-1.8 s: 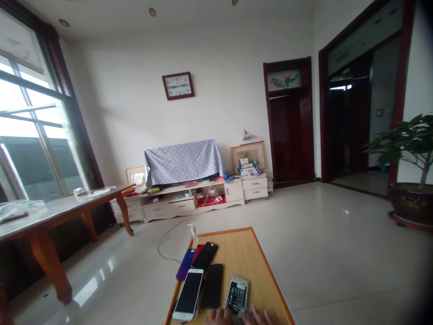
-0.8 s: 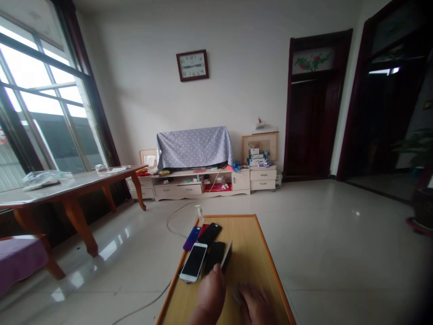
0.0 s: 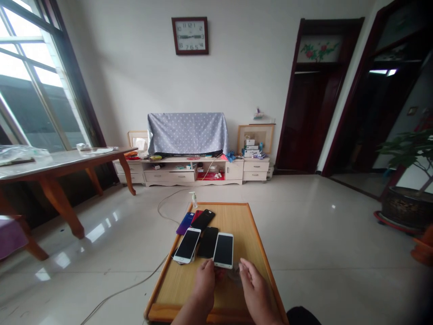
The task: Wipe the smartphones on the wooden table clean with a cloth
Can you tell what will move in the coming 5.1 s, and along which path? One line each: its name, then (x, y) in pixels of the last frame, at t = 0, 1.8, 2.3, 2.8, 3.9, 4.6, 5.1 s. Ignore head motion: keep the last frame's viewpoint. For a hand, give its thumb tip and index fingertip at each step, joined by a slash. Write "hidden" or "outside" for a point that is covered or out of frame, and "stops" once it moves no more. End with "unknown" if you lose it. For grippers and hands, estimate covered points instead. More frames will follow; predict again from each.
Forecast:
white smartphone: (224, 250) (238, 220) stops
black smartphone: (208, 242) (208, 242) (208, 242) (208, 242) (212, 248) (219, 262) (224, 267)
small grey cloth: (234, 274) (234, 274) (234, 274) (234, 274) (235, 271) (241, 272) (228, 267)
right hand: (243, 267)/(240, 260) (241, 223)/(243, 225) (240, 225)/(244, 227) (241, 225)/(245, 224) (241, 273)/(235, 267) (246, 271)/(241, 269) (230, 273)/(223, 265)

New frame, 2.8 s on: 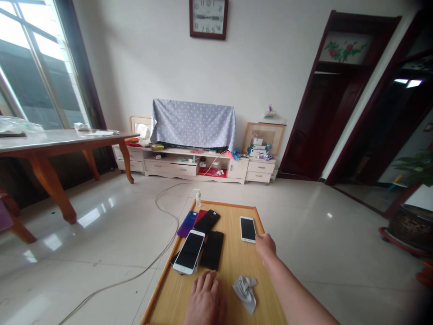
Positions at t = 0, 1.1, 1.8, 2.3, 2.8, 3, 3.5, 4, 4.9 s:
black smartphone: (212, 250) (219, 260) (227, 278) (233, 285) stops
small grey cloth: (246, 292) (247, 293) (257, 297) (239, 286) (244, 278) (244, 278) (246, 271) (245, 268) (229, 271)
left hand: (222, 297)/(223, 287) (229, 305)/(229, 291) (223, 316)/(224, 294) (225, 321)/(230, 296) (225, 318)/(222, 281) (225, 322)/(219, 278) (223, 318)/(219, 279) (221, 314)/(218, 278) (219, 305)/(215, 277)
right hand: (254, 235)/(258, 234) (260, 302)/(251, 291) (268, 303)/(260, 297) (246, 299)/(235, 287) (246, 305)/(241, 281) (244, 301)/(242, 279) (244, 288)/(243, 272) (245, 282)/(244, 266) (227, 287)/(225, 271)

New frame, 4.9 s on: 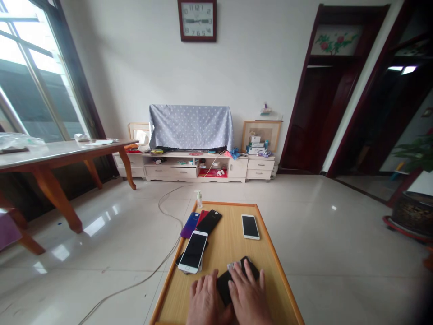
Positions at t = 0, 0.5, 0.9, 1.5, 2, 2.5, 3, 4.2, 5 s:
small grey cloth: (233, 267) (242, 259) (251, 276) (226, 281) (235, 283) hidden hidden (252, 265) (238, 286)
right hand: (230, 281)/(228, 267) (243, 270)/(241, 256) (252, 294)/(248, 276) (227, 301)/(219, 283) (235, 300)/(231, 282) unknown

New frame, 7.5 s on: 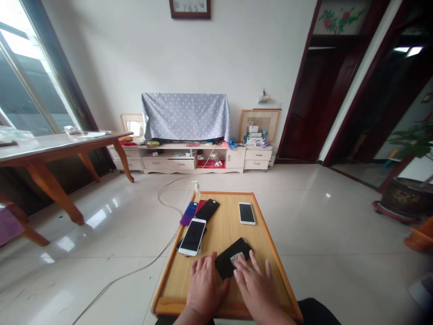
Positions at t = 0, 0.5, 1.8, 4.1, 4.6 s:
small grey cloth: (237, 260) (232, 249) (229, 266) (256, 255) (255, 257)
left hand: (222, 279)/(217, 254) (220, 280)/(215, 254) (221, 280)/(215, 256) (213, 251)/(220, 258) (229, 277)/(219, 256)
right hand: (235, 272)/(232, 261) (229, 262)/(227, 253) (228, 276)/(226, 265) (262, 256)/(256, 253) (261, 257)/(255, 254)

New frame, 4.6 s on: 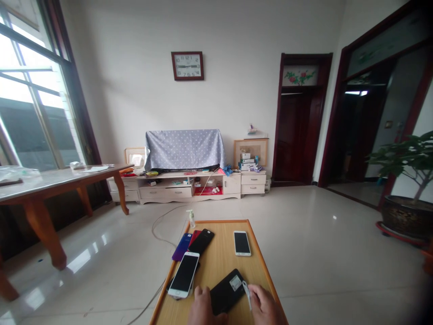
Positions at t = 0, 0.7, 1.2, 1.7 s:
black smartphone: (227, 292) (224, 304) (222, 303) (224, 300)
small grey cloth: (247, 292) (241, 288) (226, 298) (224, 299)
left hand: (220, 320)/(210, 294) outside/(211, 302) outside/(210, 301) outside/(206, 304)
right hand: (251, 291)/(248, 290) (245, 290)/(241, 293) (226, 315)/(223, 304) (224, 315)/(222, 307)

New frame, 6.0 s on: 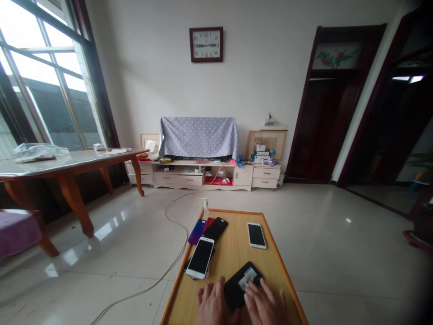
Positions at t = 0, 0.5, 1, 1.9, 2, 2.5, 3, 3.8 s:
small grey cloth: hidden hidden (238, 278) (240, 268) (249, 260) (237, 263) (229, 277) (234, 288)
left hand: (234, 311)/(223, 280) (229, 303)/(223, 279) unknown

